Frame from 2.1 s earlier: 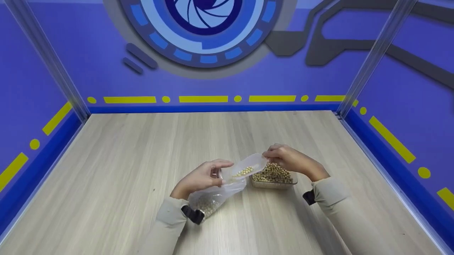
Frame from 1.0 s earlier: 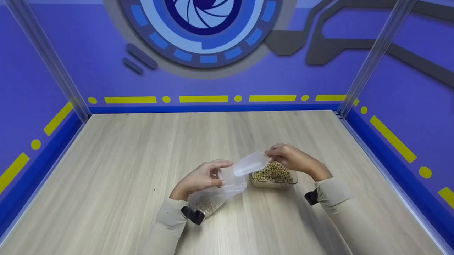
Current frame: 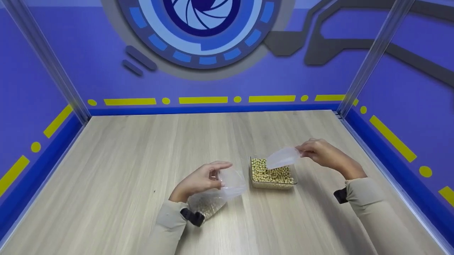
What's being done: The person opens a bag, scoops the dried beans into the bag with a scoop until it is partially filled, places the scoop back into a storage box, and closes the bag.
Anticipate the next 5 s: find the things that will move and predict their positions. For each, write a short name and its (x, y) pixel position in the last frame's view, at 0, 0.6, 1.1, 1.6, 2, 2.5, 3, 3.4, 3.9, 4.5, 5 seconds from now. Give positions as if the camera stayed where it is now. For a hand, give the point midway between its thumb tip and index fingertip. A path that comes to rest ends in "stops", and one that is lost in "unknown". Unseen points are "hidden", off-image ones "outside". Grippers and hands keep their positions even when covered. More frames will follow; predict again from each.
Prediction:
translucent plastic scoop: (282, 157) (292, 158) (295, 160) (293, 163) (290, 164) (287, 165) (284, 165) (283, 166) (282, 167) (279, 168) (277, 169)
right hand: (300, 155) (307, 154) (310, 157) (307, 159) (303, 161) (299, 162) (295, 163) (295, 164) (292, 166) (290, 170) (291, 172)

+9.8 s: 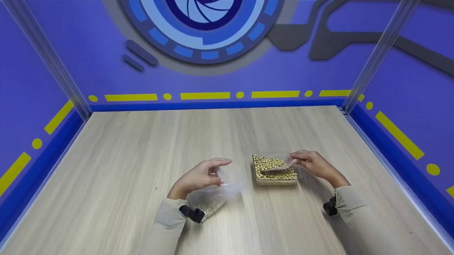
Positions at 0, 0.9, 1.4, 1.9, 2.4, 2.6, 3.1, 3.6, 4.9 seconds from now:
translucent plastic scoop: (275, 164) (274, 163) (274, 162) (271, 159) (265, 158) (260, 158) (253, 162) (251, 164) (248, 164)
right hand: (293, 161) (293, 161) (293, 161) (292, 157) (282, 156) (278, 156) (271, 158) (268, 160) (266, 159)

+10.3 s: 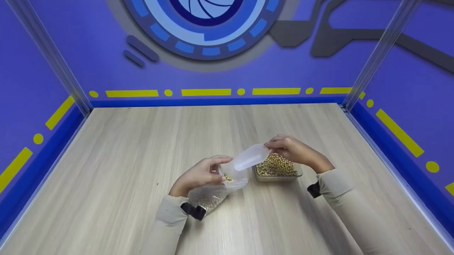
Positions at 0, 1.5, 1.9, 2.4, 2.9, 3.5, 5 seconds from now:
translucent plastic scoop: (252, 157) (294, 158) (300, 160) (301, 163) (297, 165) (292, 165) (285, 162)
right hand: (270, 152) (309, 153) (315, 157) (318, 160) (310, 163) (309, 163) (299, 162)

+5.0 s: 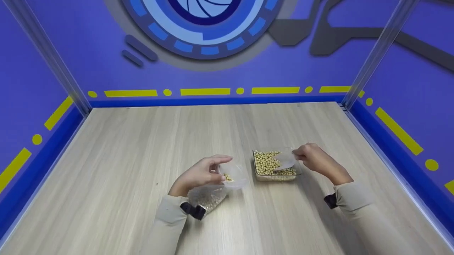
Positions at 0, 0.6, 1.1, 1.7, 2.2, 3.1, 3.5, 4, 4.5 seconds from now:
translucent plastic scoop: (284, 161) (282, 160) (279, 161) (278, 162) (277, 162) (275, 160) stops
right hand: (299, 161) (294, 160) (291, 161) (294, 167) (290, 163) (289, 161) stops

